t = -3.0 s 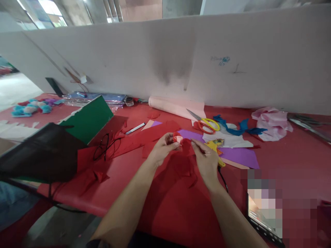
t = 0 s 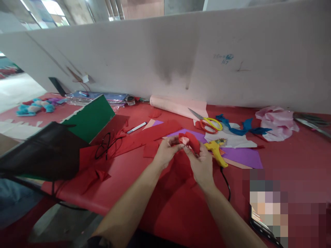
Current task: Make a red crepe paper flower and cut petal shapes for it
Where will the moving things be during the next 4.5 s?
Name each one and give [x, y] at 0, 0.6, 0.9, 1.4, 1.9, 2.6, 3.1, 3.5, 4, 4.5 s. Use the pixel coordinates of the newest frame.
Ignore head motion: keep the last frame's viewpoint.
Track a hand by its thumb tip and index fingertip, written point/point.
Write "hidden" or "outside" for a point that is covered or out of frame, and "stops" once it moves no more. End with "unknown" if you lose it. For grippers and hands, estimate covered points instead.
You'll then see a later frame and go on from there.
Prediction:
red crepe paper petal: [193, 141] [192, 141] [193, 141] [189, 140] [186, 141] [191, 136] [189, 136] [187, 136] [186, 137] [189, 139]
right hand: [185, 146]/[187, 139] [186, 146]/[187, 138] [187, 146]/[188, 139] [183, 150]/[183, 141] [186, 150]/[181, 145] [192, 148]/[187, 144] [192, 148]/[191, 143] [193, 147]/[191, 145] [194, 148]/[192, 144] [196, 149]/[194, 145]

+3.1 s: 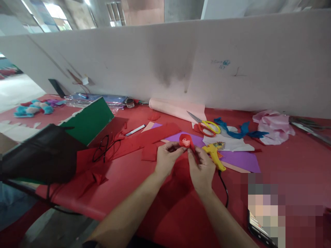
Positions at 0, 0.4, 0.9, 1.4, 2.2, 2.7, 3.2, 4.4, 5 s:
pale pink paper flower bud: [186, 142] [186, 142] [186, 143] [189, 144] [192, 143] [187, 146] [188, 150] [187, 144] [184, 141]
red crepe paper petal: [187, 139] [186, 140] [184, 140] [187, 142] [191, 142] [186, 145] [187, 148] [186, 144] [183, 141]
left hand: [187, 148]/[185, 144] [188, 149]/[185, 146] [185, 149]/[184, 148] [186, 150]/[186, 147] [188, 153]/[189, 149] [186, 150]/[187, 145] [187, 151]/[189, 148] [190, 152]/[191, 147] [188, 149]/[188, 144]

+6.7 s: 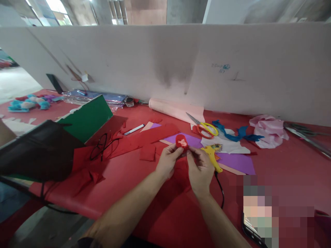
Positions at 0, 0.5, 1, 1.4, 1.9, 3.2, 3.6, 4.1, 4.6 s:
pale pink paper flower bud: [183, 143] [185, 144] [187, 145] [187, 145] [191, 146] [188, 144] [190, 143] [188, 144] [187, 145]
red crepe paper petal: [182, 141] [185, 141] [185, 142] [186, 143] [188, 144] [187, 143] [189, 143] [186, 144] [184, 145]

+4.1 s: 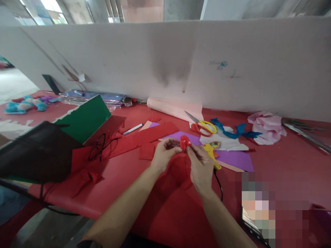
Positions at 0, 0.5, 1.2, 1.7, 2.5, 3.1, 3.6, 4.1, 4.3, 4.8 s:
red crepe paper petal: [185, 143] [182, 143] [180, 142] [182, 145] [180, 143] [182, 148] [182, 149] [186, 148] [183, 145] [183, 146]
left hand: [183, 150]/[180, 143] [184, 151]/[186, 147] [184, 149]/[184, 146] [186, 150]/[186, 147] [184, 149]/[185, 145] [183, 154]/[185, 148] [184, 154]/[186, 150] [187, 153]/[189, 147] [186, 151]/[188, 146] [184, 150]/[186, 147]
right hand: [188, 148]/[187, 144] [187, 148]/[189, 147] [185, 151]/[191, 146] [191, 146]/[189, 148] [187, 151]/[189, 151] [190, 149]/[188, 148] [190, 149]/[192, 146] [192, 149]/[191, 149] [190, 150]/[188, 147] [185, 151]/[184, 146]

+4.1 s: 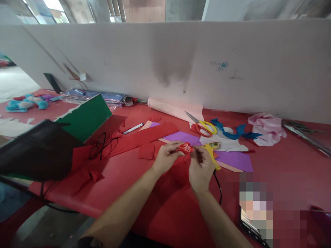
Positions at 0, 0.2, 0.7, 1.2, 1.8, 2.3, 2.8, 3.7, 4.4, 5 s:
pale pink paper flower bud: [187, 148] [184, 145] [183, 146] [180, 144] [178, 147] [186, 145] [186, 143] [185, 146] [174, 141] [182, 143]
red crepe paper petal: [186, 148] [183, 145] [183, 146] [181, 145] [178, 148] [185, 143] [185, 143] [184, 144] [175, 138] [180, 141]
left hand: [187, 153]/[189, 147] [186, 151]/[188, 146] [184, 150]/[186, 147] [183, 149]/[184, 147] [176, 154]/[181, 140] [183, 149]/[186, 145] [184, 150]/[187, 146] [184, 150]/[185, 145] [176, 143]/[174, 142] [181, 147]/[179, 144]
right hand: [192, 149]/[191, 149] [190, 150]/[188, 147] [184, 151]/[184, 146] [183, 149]/[182, 147] [177, 155]/[174, 148] [184, 149]/[182, 146] [185, 148]/[185, 146] [187, 149]/[187, 148] [196, 146]/[195, 142] [181, 149]/[183, 144]

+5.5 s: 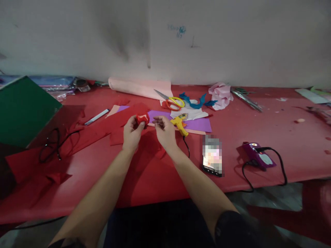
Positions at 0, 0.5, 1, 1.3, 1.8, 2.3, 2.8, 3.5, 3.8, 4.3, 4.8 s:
pale pink paper flower bud: [143, 118] [145, 146] [138, 152] [139, 153] [147, 154] [153, 157] [153, 157] [153, 160] [151, 157] [149, 158] [147, 158]
red crepe paper petal: [143, 118] [144, 149] [137, 154] [138, 155] [147, 157] [153, 159] [153, 160] [154, 160] [151, 157] [148, 152] [149, 160]
left hand: [145, 122]/[143, 118] [147, 152]/[144, 144] [143, 158]/[139, 152] [144, 160]/[140, 153] [146, 160]/[145, 153] [150, 162]/[150, 153] [151, 164]/[151, 155] [150, 162]/[153, 154] [147, 161]/[147, 152] [146, 161]/[141, 146] [145, 161]/[143, 148]
right hand: [156, 123]/[153, 119] [220, 161]/[212, 151] [235, 155]/[224, 144] [248, 155]/[230, 147] [257, 161]/[236, 152] [249, 160]/[230, 152] [246, 160]/[226, 153] [248, 166]/[227, 156] [154, 176]/[163, 151] [152, 161]/[151, 150] [155, 161]/[149, 159]

